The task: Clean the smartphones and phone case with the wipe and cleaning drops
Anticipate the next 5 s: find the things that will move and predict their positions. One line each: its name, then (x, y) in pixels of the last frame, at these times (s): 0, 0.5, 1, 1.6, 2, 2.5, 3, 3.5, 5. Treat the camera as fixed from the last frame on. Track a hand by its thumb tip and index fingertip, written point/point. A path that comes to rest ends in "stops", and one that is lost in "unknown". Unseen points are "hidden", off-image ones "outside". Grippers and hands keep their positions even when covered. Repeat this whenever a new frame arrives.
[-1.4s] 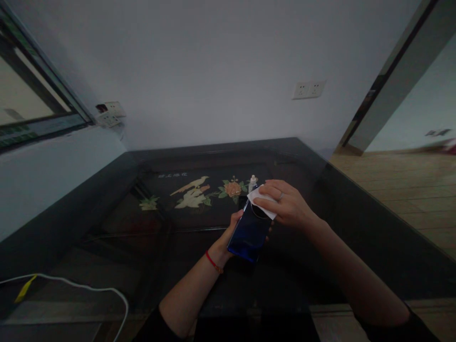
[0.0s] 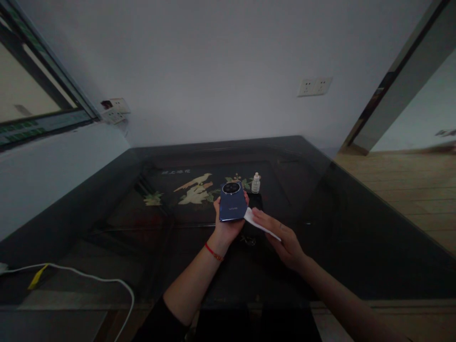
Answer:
blue smartphone: (232, 202) (226, 198) (235, 201) (241, 204) (247, 208) (260, 210) (255, 213) (252, 213) (248, 209)
white folded wipe: (259, 222) (284, 192) (275, 212) (272, 210) (282, 207) stops
black phone case: (254, 204) (254, 204) (254, 204) (254, 204) (254, 204) (254, 204) (244, 222) (243, 220) (247, 213)
left hand: (224, 196)/(239, 189) (217, 190)/(231, 189) (229, 191)/(240, 197) (244, 197)/(245, 199) (247, 201)/(246, 201) (239, 200)/(240, 201) (240, 214)/(241, 205) (244, 206)/(244, 201) (246, 206)/(239, 200)
right hand: (263, 235)/(250, 219) (289, 194)/(280, 186) (272, 211)/(268, 204) (273, 212)/(274, 203) (270, 206)/(266, 202) (262, 207)/(262, 193) (258, 210)/(261, 197) (254, 211)/(258, 196) (261, 211)/(258, 204)

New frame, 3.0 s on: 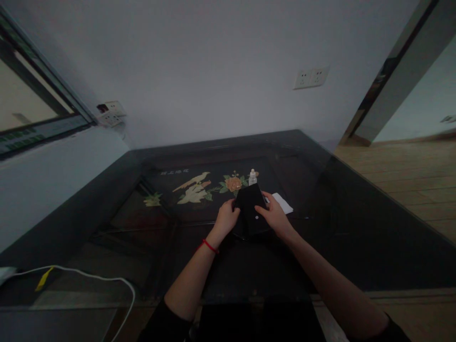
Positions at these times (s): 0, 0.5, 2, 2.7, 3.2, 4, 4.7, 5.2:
blue smartphone: (253, 209) (249, 209) (245, 206) (238, 199) (239, 200) (256, 212) (257, 213) (256, 206)
black phone case: (241, 219) (237, 216) (242, 209) (236, 201) (237, 202) (256, 213) (256, 215) (255, 208)
left hand: (238, 210)/(239, 201) (241, 202)/(241, 197) (243, 202)/(236, 197) (237, 196)/(232, 189) (238, 197)/(231, 189) (257, 211)/(253, 193) (258, 210)/(251, 196) (255, 212)/(251, 199)
right hand: (255, 206)/(258, 193) (251, 207)/(255, 192) (258, 207)/(255, 200) (251, 216)/(248, 208) (250, 215)/(251, 211) (272, 190)/(265, 191) (267, 192)/(264, 190) (263, 196)/(263, 190)

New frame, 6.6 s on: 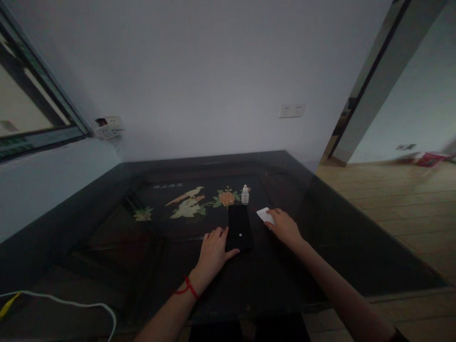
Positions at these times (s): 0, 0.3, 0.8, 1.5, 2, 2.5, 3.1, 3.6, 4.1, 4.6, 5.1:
white folded wipe: (266, 216) (256, 220) stops
left hand: (237, 250)/(229, 229) (237, 249)/(229, 230) (238, 250)/(229, 225) (228, 232)/(227, 226) (220, 225)/(218, 231) (221, 213)/(222, 205) (229, 224)/(225, 211) (231, 225)/(225, 210) (232, 228)/(227, 211) (233, 228)/(227, 212) (230, 225)/(228, 210)
right hand: (267, 221)/(266, 213) (255, 226)/(255, 221) (245, 201)/(246, 195) (256, 197)/(261, 197) (280, 207)/(291, 214) (254, 221)/(252, 214) (254, 223)/(253, 220) (254, 224)/(252, 218) (254, 225)/(251, 219) (255, 227)/(250, 221) (258, 225)/(251, 217)

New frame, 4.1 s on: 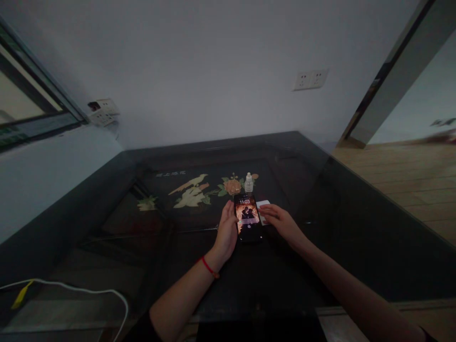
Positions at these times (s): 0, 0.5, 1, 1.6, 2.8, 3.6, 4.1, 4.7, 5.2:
blue smartphone: (248, 218) (248, 217) (248, 218) (248, 218) (242, 215) (243, 216) (245, 217) (252, 209) (251, 206)
black phone case: (248, 219) (248, 219) (248, 220) (248, 220) (242, 217) (243, 218) (245, 219) (252, 211) (251, 208)
left hand: (239, 220)/(232, 201) (239, 220)/(233, 202) (236, 216)/(234, 199) (240, 216)/(239, 213) (233, 207)/(235, 201) (233, 205)/(235, 207) (237, 207)/(238, 206) (241, 230)/(238, 200) (242, 227)/(238, 197)
right hand: (263, 216)/(260, 210) (264, 218)/(259, 212) (267, 216)/(259, 207) (261, 207)/(257, 202) (261, 215)/(250, 206) (262, 217)/(250, 209) (263, 216)/(252, 209) (269, 207)/(260, 198) (272, 204)/(262, 195)

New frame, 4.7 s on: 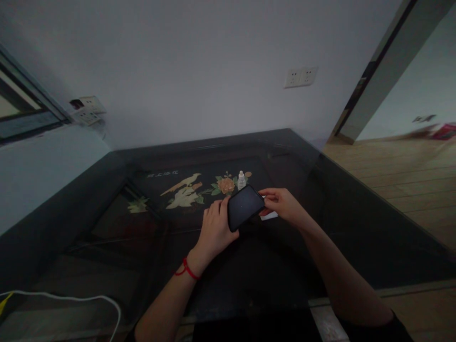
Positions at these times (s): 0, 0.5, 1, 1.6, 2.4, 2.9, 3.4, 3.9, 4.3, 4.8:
blue smartphone: (244, 207) (243, 204) (244, 206) (249, 214) (249, 217) (250, 215) (240, 203) (240, 205) (240, 216) (239, 213)
black phone case: (244, 209) (243, 206) (244, 208) (249, 215) (249, 218) (250, 216) (240, 204) (237, 203) (232, 215) (229, 206)
left hand: (234, 229)/(230, 198) (235, 226)/(230, 196) (232, 224)/(232, 193) (230, 228)/(238, 198) (231, 233)/(240, 201) (237, 232)/(241, 198) (237, 220)/(225, 193) (240, 215)/(229, 197) (228, 207)/(248, 211) (226, 205)/(233, 191)
right hand: (261, 204)/(252, 196) (263, 202)/(255, 193) (265, 199)/(255, 195) (266, 204)/(254, 197) (268, 209)/(256, 203) (265, 201)/(257, 194) (249, 200)/(248, 186) (251, 197)/(249, 184) (253, 199)/(246, 187) (237, 210)/(247, 190)

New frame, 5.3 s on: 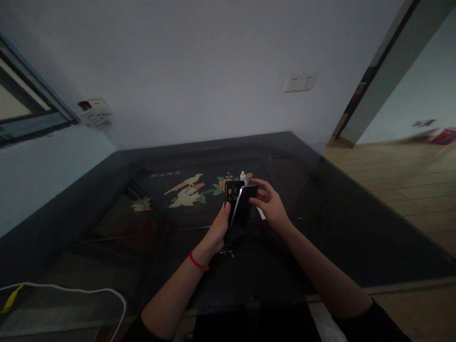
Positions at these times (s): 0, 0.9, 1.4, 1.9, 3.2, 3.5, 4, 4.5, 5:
blue smartphone: (242, 213) (254, 212) (248, 217) (247, 216) stops
black phone case: (231, 205) (223, 212) (223, 218) (223, 221) (224, 224) stops
small white bottle cap: (242, 174) (242, 174) (242, 174) (242, 174) (241, 174) (241, 174) (242, 174) (243, 169) (272, 189)
left hand: (230, 200)/(236, 196) (219, 204)/(216, 193) (220, 211)/(214, 194) (220, 213)/(214, 197) (244, 185)/(239, 182) stops
right hand: (248, 200)/(250, 183) (256, 195)/(255, 189) (252, 200)/(251, 193) (249, 199)/(251, 194) (240, 175)/(243, 175) (242, 175)/(240, 175) (243, 175)/(242, 175) (245, 167)/(244, 166) (273, 186)/(274, 185)

